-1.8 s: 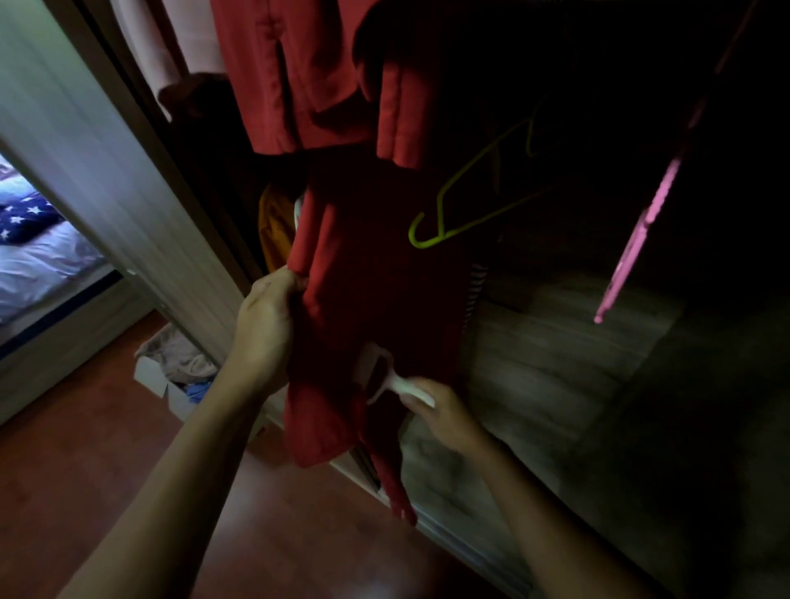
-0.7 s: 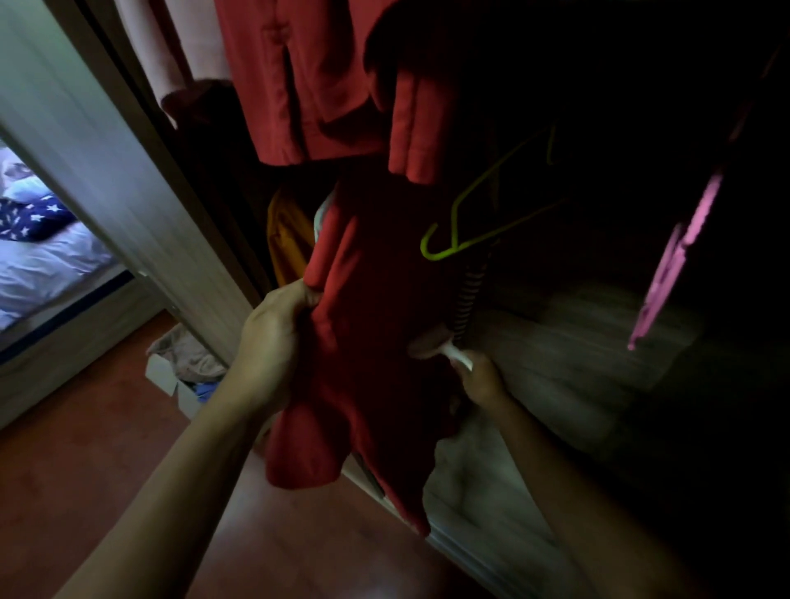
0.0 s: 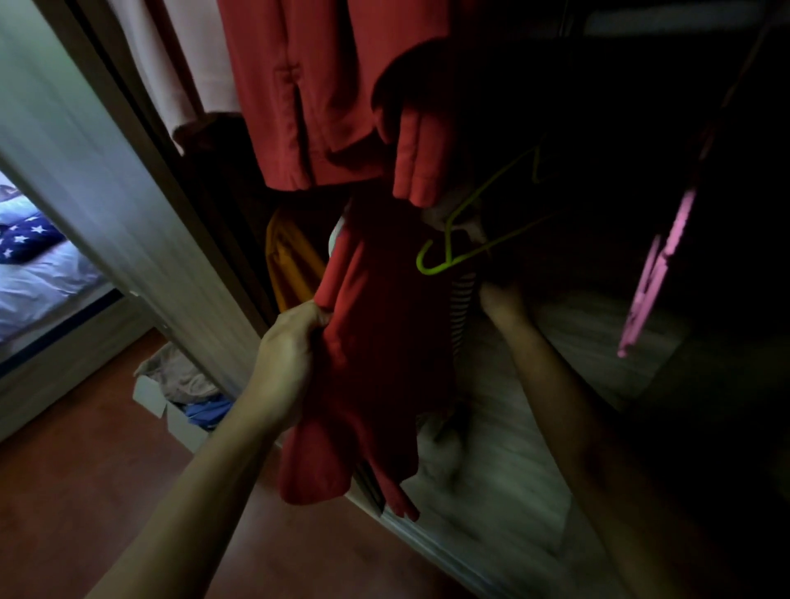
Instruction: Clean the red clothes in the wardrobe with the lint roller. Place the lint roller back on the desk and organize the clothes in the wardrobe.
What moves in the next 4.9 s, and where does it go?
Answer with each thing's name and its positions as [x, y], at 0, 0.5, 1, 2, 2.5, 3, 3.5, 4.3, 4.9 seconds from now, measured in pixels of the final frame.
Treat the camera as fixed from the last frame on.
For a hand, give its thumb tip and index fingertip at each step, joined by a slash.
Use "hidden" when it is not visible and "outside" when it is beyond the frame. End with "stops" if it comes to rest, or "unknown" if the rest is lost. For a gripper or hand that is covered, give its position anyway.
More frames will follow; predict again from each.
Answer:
white lint roller: [454, 215] [406, 407] [452, 437] hidden hidden hidden hidden hidden hidden
plain red shirt: [377, 346] [379, 355] [406, 361] hidden hidden hidden hidden [49, 315] [49, 315]
left hand: [330, 314]/[343, 325] [324, 330]/[332, 350] [397, 370]/[398, 385] unknown
right hand: [491, 282]/[476, 278] [437, 419]/[437, 423] [487, 471]/[485, 474] unknown

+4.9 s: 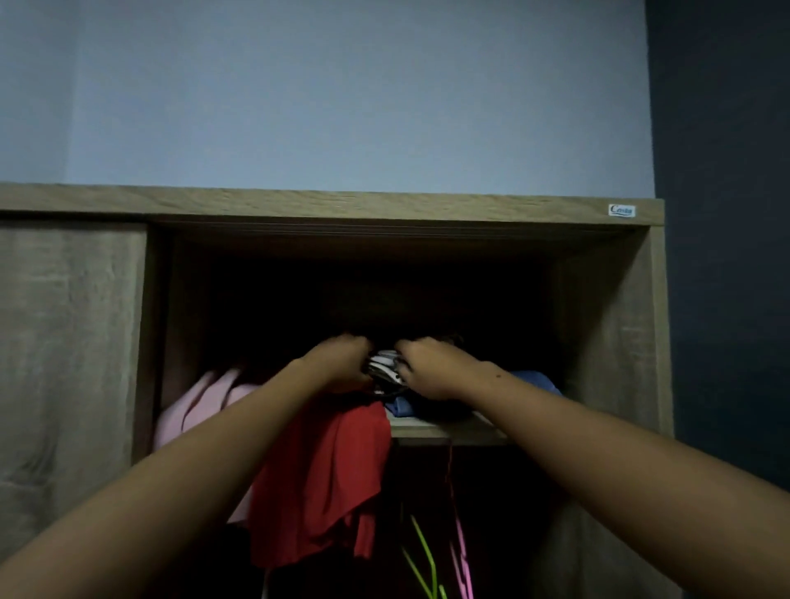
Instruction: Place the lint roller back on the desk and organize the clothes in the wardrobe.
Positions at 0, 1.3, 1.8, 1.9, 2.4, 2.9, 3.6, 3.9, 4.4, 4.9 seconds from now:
black and white patterned folded garment: [385, 368] [387, 353] [425, 324] [448, 310] [473, 351] [472, 356] [486, 360] [475, 362] stops
red polo shirt with white trim: [323, 475] [323, 475] [323, 475] [323, 475] [323, 475] [323, 475] [324, 477] [339, 427] [330, 529] [347, 593]
left hand: [373, 380]/[366, 362] [362, 359]/[356, 346] [400, 316]/[415, 280] [421, 304]/[437, 268] [440, 361]/[437, 341] [452, 350]/[446, 356] [364, 395]/[340, 370] [326, 320]/[321, 325] [326, 480]/[319, 470] [331, 418]/[297, 409]
right hand: [397, 365]/[402, 361] [399, 391]/[399, 353] [464, 311]/[456, 274] [489, 301]/[483, 262] [483, 355]/[494, 328] [482, 361]/[486, 356] [417, 353]/[430, 341] [393, 320]/[410, 338] [339, 387]/[363, 373] [317, 482]/[317, 462]

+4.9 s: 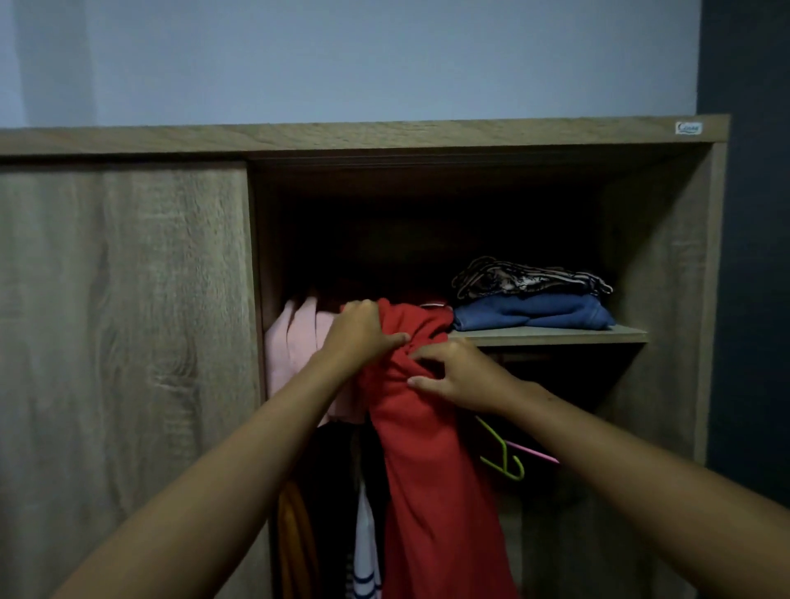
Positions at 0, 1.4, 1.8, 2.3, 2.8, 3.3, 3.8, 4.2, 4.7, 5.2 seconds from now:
red polo shirt with white trim: [432, 463] [415, 569] outside outside [416, 580] outside outside outside hidden outside
green plastic hanger: [496, 447] [496, 447] [487, 440] [478, 432] [469, 425] [483, 437] [601, 575] [746, 541] outside outside
left hand: [409, 332]/[377, 326] [407, 353]/[404, 358] [432, 406]/[432, 391] [375, 448]/[381, 458] [402, 439]/[400, 450] [407, 441]/[402, 451] [488, 441]/[483, 455] [567, 429]/[556, 439] outside/[786, 507] [559, 421]/[552, 414]
right hand: [409, 379]/[404, 365] [465, 475]/[445, 390] [475, 431]/[458, 407] [470, 444]/[469, 454] [473, 429]/[489, 429] [499, 451]/[504, 460] [634, 595]/[640, 592] outside/[783, 594] outside outside

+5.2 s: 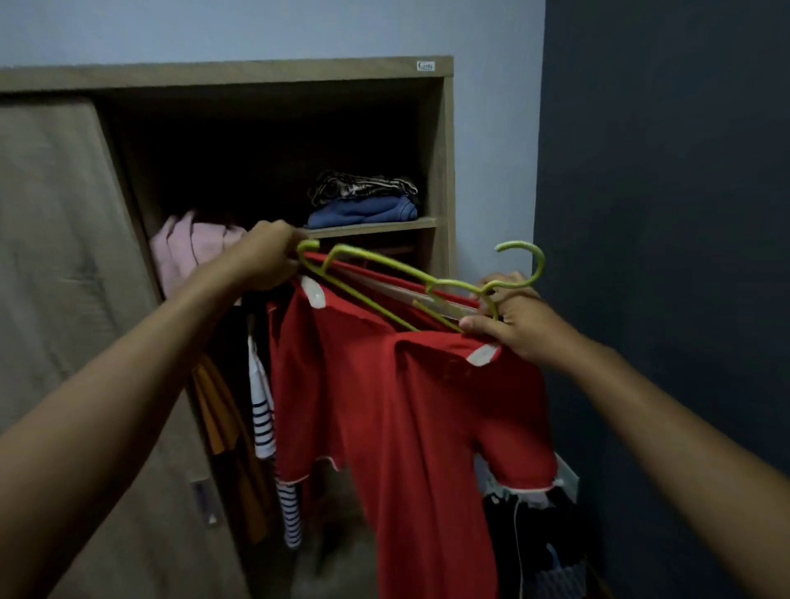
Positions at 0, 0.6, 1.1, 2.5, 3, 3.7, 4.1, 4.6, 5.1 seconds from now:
plain red shirt: [274, 315] [274, 315] [274, 315] [274, 315] [274, 315] [274, 315] [290, 408] [298, 401] [301, 398]
red polo shirt with white trim: [413, 426] [415, 429] [376, 411] [321, 355] [298, 359] [348, 376] [374, 378] [316, 357] [332, 364]
green plastic hanger: [426, 303] [431, 329] [392, 330] [331, 274] [310, 281] [330, 322] [339, 317] [326, 264] [327, 266]
left hand: [298, 259]/[302, 258] [351, 286]/[346, 319] [343, 275]/[335, 312] [295, 268]/[293, 283] [262, 274]/[252, 289] [271, 302]/[266, 316] [280, 323]/[266, 327] [291, 333]/[282, 327] [292, 304]/[280, 305]
right hand: [460, 320]/[477, 326] [431, 292]/[438, 293] [370, 253]/[391, 266] [320, 212]/[323, 208] [324, 244]/[330, 251] [348, 295]/[365, 307] [352, 308]/[366, 320] [330, 288]/[329, 298] [327, 294]/[329, 306]

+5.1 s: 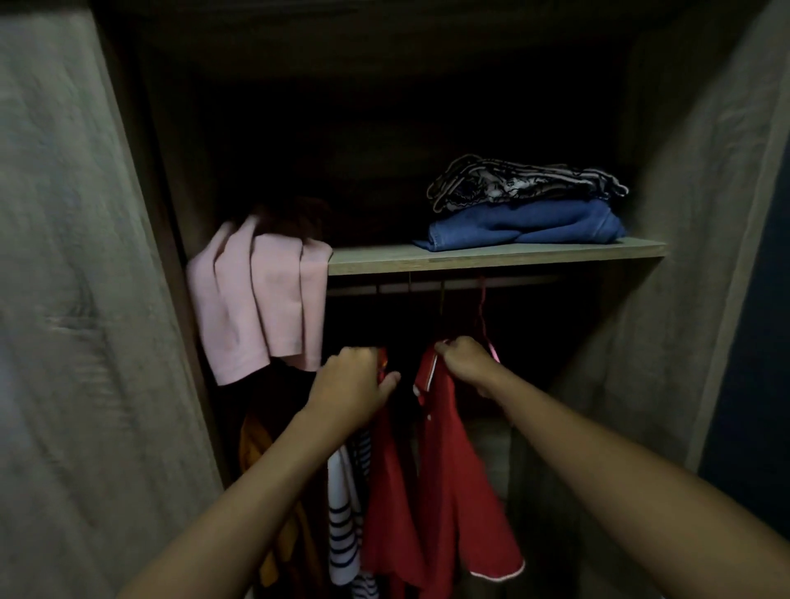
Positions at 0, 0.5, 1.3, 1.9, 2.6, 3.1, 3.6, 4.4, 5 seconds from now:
plain red shirt: [390, 500] [373, 512] stops
red polo shirt with white trim: [459, 482] [443, 502] stops
pink polo shirt: [259, 296] [271, 306] [286, 459] [369, 420] [280, 582] [316, 587] [456, 594] [443, 564] [413, 498]
pink plastic hanger: [486, 333] [486, 333] [486, 333] [486, 333] [486, 333] [486, 333] [486, 333] [486, 333] [472, 371]
left hand: [397, 371]/[374, 367] [298, 241]/[263, 241] [321, 409]/[290, 419] [155, 255]/[242, 308] [319, 336]/[318, 338] [312, 305]/[323, 327] [345, 396]/[349, 409] [391, 357]/[390, 376] [383, 340]/[380, 366]
right hand: [438, 346]/[443, 367] [363, 311]/[380, 314] [279, 230]/[370, 166] [394, 299]/[380, 268] [391, 366]/[418, 333] [393, 434]/[415, 447] [431, 362]/[406, 363] [472, 397]/[485, 398] [466, 354]/[492, 376]

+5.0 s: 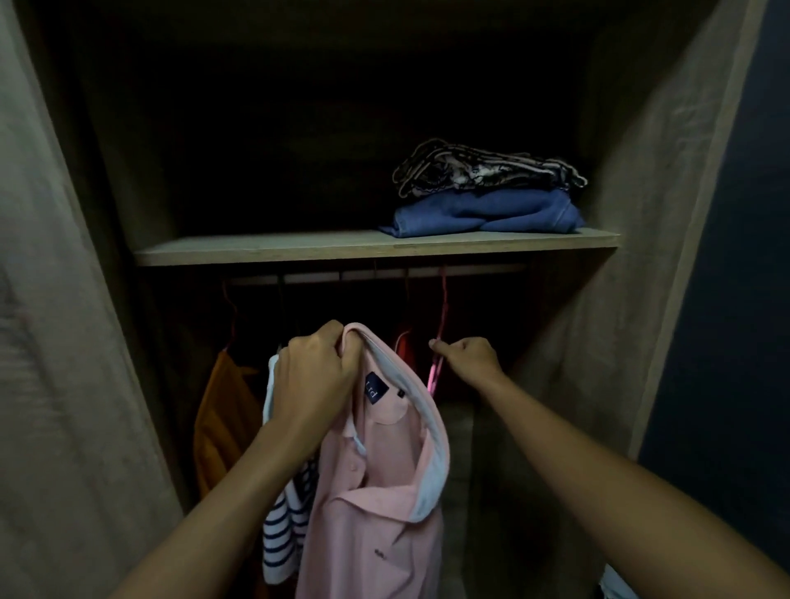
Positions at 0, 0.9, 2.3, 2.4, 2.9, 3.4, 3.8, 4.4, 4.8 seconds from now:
pink polo shirt: [377, 488] [386, 557] hidden hidden hidden hidden hidden hidden hidden
pink plastic hanger: [437, 358] [563, 546] hidden hidden hidden hidden hidden hidden hidden
left hand: [347, 328]/[343, 355] [382, 342]/[368, 374] outside unknown
right hand: [432, 341]/[456, 363] [510, 413]/[510, 417] unknown

